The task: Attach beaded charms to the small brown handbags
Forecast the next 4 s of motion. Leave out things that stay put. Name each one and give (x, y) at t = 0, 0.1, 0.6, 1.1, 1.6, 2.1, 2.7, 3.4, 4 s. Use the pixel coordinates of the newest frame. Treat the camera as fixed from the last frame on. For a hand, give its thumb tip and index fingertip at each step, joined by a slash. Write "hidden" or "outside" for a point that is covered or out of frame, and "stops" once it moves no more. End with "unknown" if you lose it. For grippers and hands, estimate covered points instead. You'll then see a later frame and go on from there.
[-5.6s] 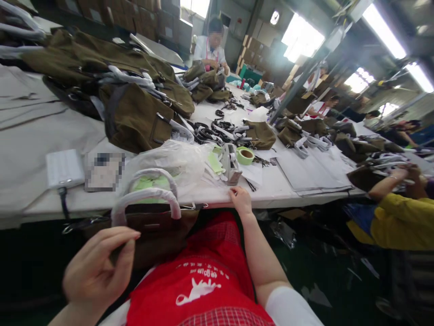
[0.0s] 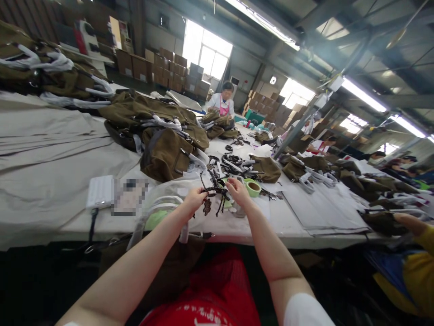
black beaded charm with gold pendant: (214, 195) (217, 195) (241, 198) (231, 247) (221, 249) (216, 246) (210, 250) (205, 253) (223, 227)
left hand: (210, 192)/(211, 194) (215, 194)/(215, 194) (216, 195)/(213, 186) (224, 257)/(224, 253) (216, 249)/(216, 243) (211, 246)/(211, 246) (204, 255)/(210, 242) (200, 255)/(207, 242) (188, 239)/(183, 234)
right hand: (223, 185)/(225, 180) (219, 193)/(218, 187) (243, 190)/(240, 192) (239, 236)/(233, 242) (228, 243)/(223, 251) (224, 242)/(220, 250) (220, 252)/(217, 240) (207, 247)/(207, 257) (222, 232)/(219, 239)

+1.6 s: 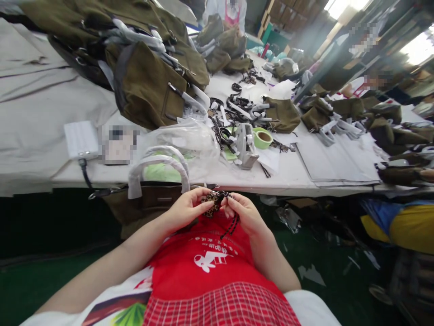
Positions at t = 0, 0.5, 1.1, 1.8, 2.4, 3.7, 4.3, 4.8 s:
black beaded charm with gold pendant: (220, 205) (214, 202) (208, 205) (201, 209) (222, 182) (188, 195) (183, 193) (181, 202)
small brown handbag with wrapped handles: (146, 208) (146, 208) (146, 208) (146, 208) (157, 210) (155, 211) (150, 215) (150, 214)
left hand: (215, 204)/(216, 196) (209, 200)/(210, 199) (203, 208)/(209, 195) (198, 207)/(205, 196) (186, 190)/(181, 186) (196, 182)/(189, 186) (187, 181)/(183, 183) (182, 183)/(176, 178)
right hand: (229, 198)/(223, 204) (224, 196)/(220, 203) (219, 205)/(217, 194) (205, 201)/(206, 209) (223, 186)/(219, 193) (188, 200)/(187, 207) (193, 192)/(183, 186) (185, 218)/(187, 213)

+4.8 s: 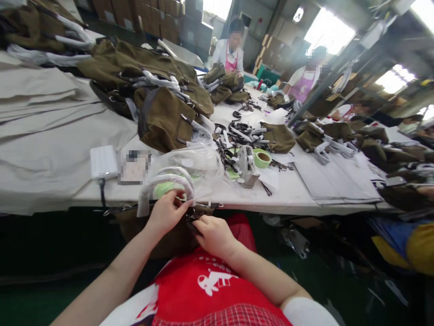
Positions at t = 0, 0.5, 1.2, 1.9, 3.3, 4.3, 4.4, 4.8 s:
black beaded charm with gold pendant: (191, 218) (199, 223) (199, 223) hidden (195, 229) stops
left hand: (193, 200)/(186, 196) (182, 207)/(176, 200) (238, 218)/(238, 207) (247, 206)/(243, 187) (187, 221)/(187, 218) (195, 227)/(194, 223) stops
right hand: (194, 235)/(196, 231) (245, 197)/(249, 188) (252, 207)/(255, 203) (300, 208)/(297, 208) (207, 217)/(201, 219) (206, 225)/(202, 229) stops

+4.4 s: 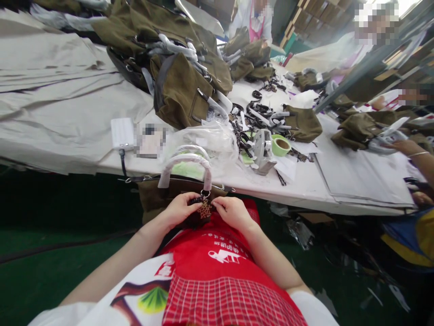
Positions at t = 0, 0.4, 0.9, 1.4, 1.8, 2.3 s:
right hand: (215, 205)/(211, 207) (213, 203)/(210, 206) (217, 205)/(212, 209) (215, 204)/(209, 207) (213, 202)/(207, 203) (208, 203)/(202, 205)

